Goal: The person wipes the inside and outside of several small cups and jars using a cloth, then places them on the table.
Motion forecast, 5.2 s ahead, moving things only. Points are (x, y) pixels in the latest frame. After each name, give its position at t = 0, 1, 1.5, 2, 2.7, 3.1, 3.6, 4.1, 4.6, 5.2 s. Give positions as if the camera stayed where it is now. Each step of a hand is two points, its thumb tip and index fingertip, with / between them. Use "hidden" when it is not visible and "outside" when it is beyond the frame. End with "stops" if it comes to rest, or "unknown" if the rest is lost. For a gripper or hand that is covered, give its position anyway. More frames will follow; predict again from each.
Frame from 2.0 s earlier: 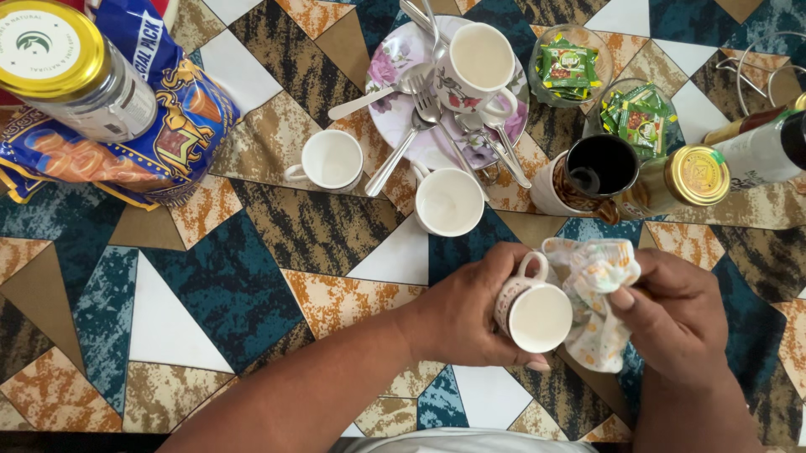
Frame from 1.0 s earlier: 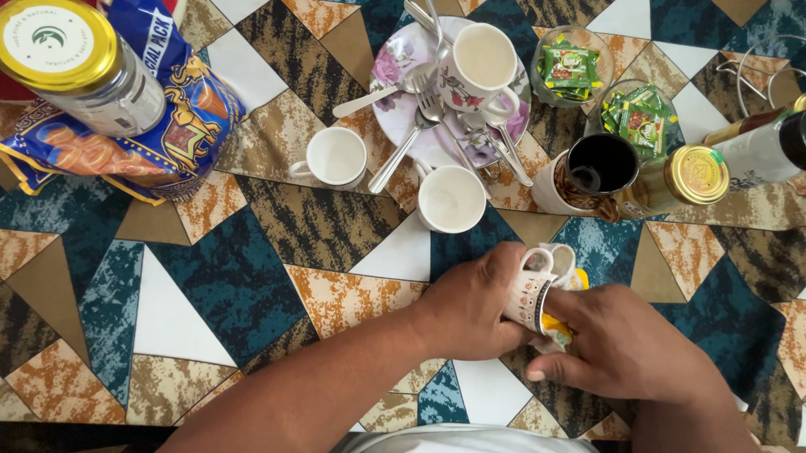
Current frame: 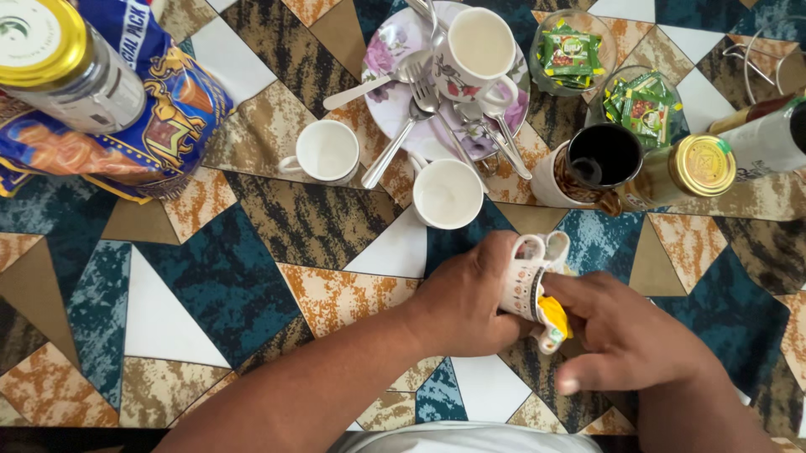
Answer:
small white cup with patterned rim: (524, 288) (515, 285) (498, 172) (525, 174) (556, 170) (514, 191) (482, 198) (488, 199) (478, 191) (470, 217)
white printed cloth with yellow trim: (554, 308) (563, 296) (541, 192) (573, 200) (564, 222) (563, 214) (531, 206) (514, 219) (514, 222) (500, 262)
white textured mug: (447, 194) (447, 194) (447, 194) (447, 194) (394, 159) outside (307, 16) stops
left hand: (525, 326)/(516, 245) (543, 330)/(506, 243) (519, 216)/(488, 102) (506, 250)/(448, 122) (456, 197)/(384, 90) (369, 0)/outside (375, 14)/outside (500, 250)/(490, 193) (484, 231)/(482, 172) (459, 234)/(458, 167)
right hand: (546, 387)/(540, 315) (550, 367)/(526, 285) (508, 243)/(506, 151) (543, 214)/(529, 178) (615, 201)/(586, 153) (559, 225)/(541, 168) (512, 225)/(499, 187) (535, 189)/(505, 176) (539, 204)/(492, 176) (537, 246)/(474, 204)

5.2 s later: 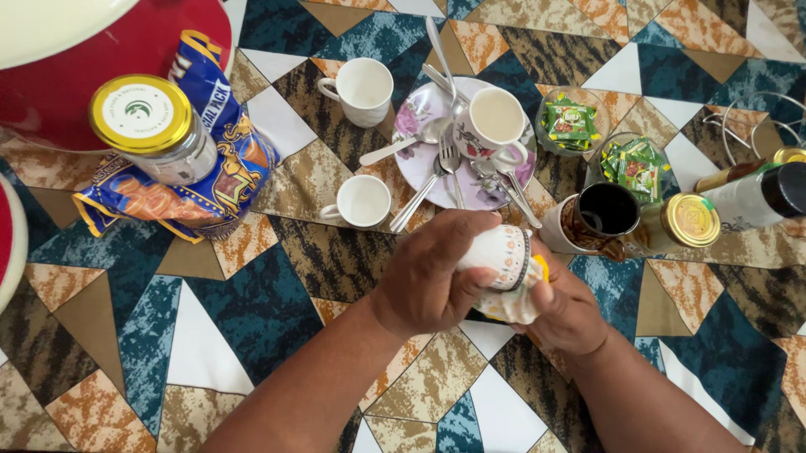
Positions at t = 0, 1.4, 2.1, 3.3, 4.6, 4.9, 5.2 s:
small white cup with patterned rim: (496, 257) (501, 260) (507, 259) (510, 275) (489, 266) (488, 248) (502, 252)
white printed cloth with yellow trim: (518, 297) (526, 304) (530, 297) (534, 325) (476, 304) (499, 294) (534, 303)
left hand: (487, 271)/(485, 214) (496, 285)/(492, 221) (515, 295)/(501, 230) (508, 314)/(500, 234) (465, 229)/(479, 263) (468, 243)/(483, 244) (518, 288)/(487, 224)
right hand: (551, 283)/(492, 245) (546, 293)/(494, 273) (563, 252)/(508, 250) (566, 294)/(512, 291) (473, 326)/(496, 306) (492, 294)/(488, 289) (555, 248)/(523, 250)

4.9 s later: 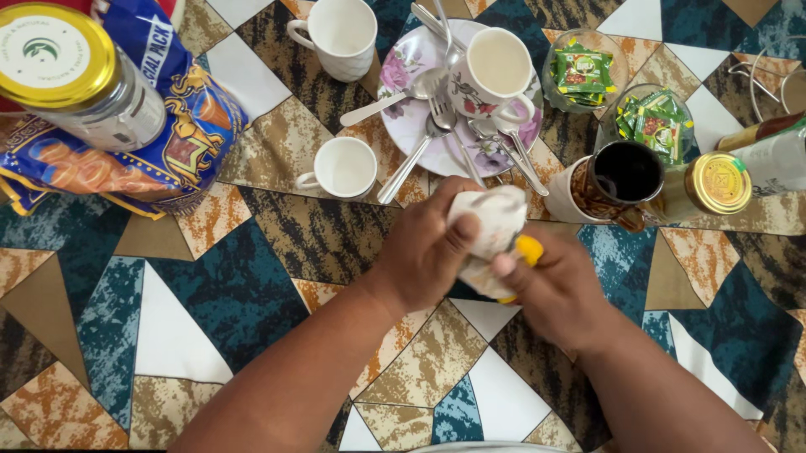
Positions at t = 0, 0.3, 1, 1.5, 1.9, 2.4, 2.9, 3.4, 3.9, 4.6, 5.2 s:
small white cup with patterned rim: (487, 220) (504, 225) (486, 220) (514, 218) (493, 226) (511, 208) (489, 221) (501, 217) (505, 226) (502, 219) (486, 231)
white printed cloth with yellow trim: (499, 271) (538, 279) (506, 267) (541, 267) (484, 274) (519, 272) (495, 274) (519, 285) (506, 286) (517, 276) (510, 272)
left hand: (464, 215)/(481, 215) (522, 267)/(486, 192) (488, 240)/(490, 205) (518, 259)/(491, 184) (479, 222)/(486, 199) (517, 249)/(490, 162) (493, 236)/(485, 190) (518, 258)/(496, 183) (499, 238)/(501, 185) (515, 264)/(500, 177) (505, 260)/(496, 186)
right hand: (490, 271)/(487, 264) (563, 218)/(526, 220) (476, 280)/(483, 258) (565, 238)/(521, 210) (486, 283)/(485, 266) (541, 257)/(508, 222) (474, 304)/(481, 259) (537, 245)/(502, 229) (514, 270)/(501, 242) (547, 264)/(497, 224) (482, 300)/(488, 272)

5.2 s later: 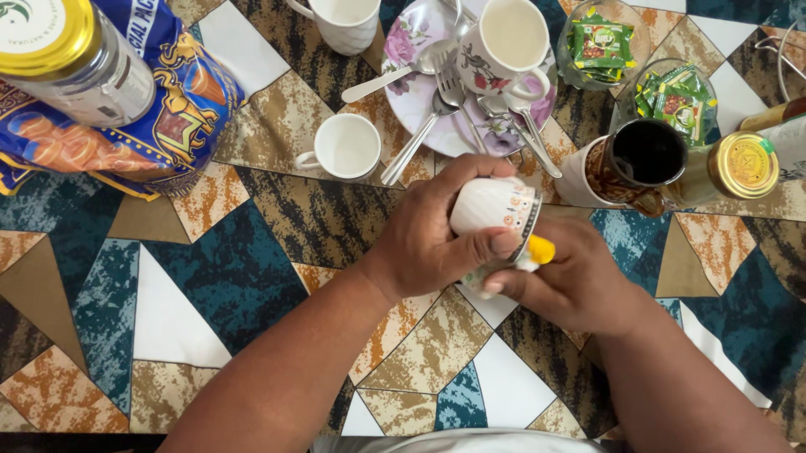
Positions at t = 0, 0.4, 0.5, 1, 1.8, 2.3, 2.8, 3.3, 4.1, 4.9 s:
small white cup with patterned rim: (496, 214) (485, 214) (485, 214) (475, 214) (484, 221) (482, 215) (464, 223) (477, 223) (488, 208) (522, 212)
white printed cloth with yellow trim: (519, 257) (493, 264) (485, 266) (472, 272) (490, 268) (514, 250) (548, 229) (555, 219) (500, 254) (561, 216)
left hand: (516, 244)/(507, 166) (511, 221)/(491, 200) (506, 215)/(488, 202) (494, 206)/(481, 208) (498, 213)/(489, 209) (489, 201)/(491, 207) (419, 190)/(490, 194) (428, 180)/(495, 176) (474, 198)/(497, 172) (462, 214)/(478, 126)
right hand: (489, 286)/(496, 257) (465, 274)/(479, 236) (460, 277)/(483, 232) (470, 322)/(487, 264) (474, 277)/(481, 246) (474, 269)/(494, 249) (541, 263)/(541, 214) (505, 267)/(536, 203) (462, 294)/(500, 237) (587, 210)/(554, 185)

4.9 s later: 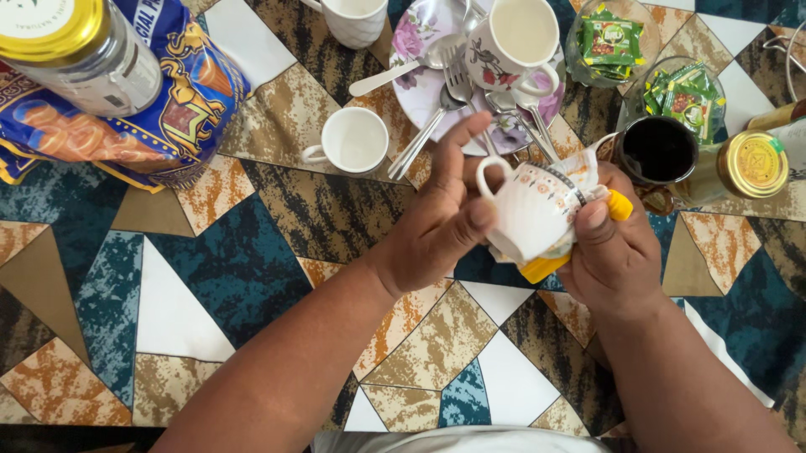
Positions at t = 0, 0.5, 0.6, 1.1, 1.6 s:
small white cup with patterned rim: (534, 210) (509, 190) (496, 177) (488, 182) (506, 199)
white printed cloth with yellow trim: (573, 214) (616, 182) (589, 197) (546, 182) (543, 194)
left hand: (477, 211)/(491, 121) (515, 227)/(499, 173) (500, 213)/(503, 163) (484, 189)/(491, 141) (518, 219)/(505, 158)
right hand: (601, 209)/(565, 183) (622, 226)/(639, 170) (579, 259)/(599, 183) (492, 242)/(511, 200) (504, 240)/(536, 194)

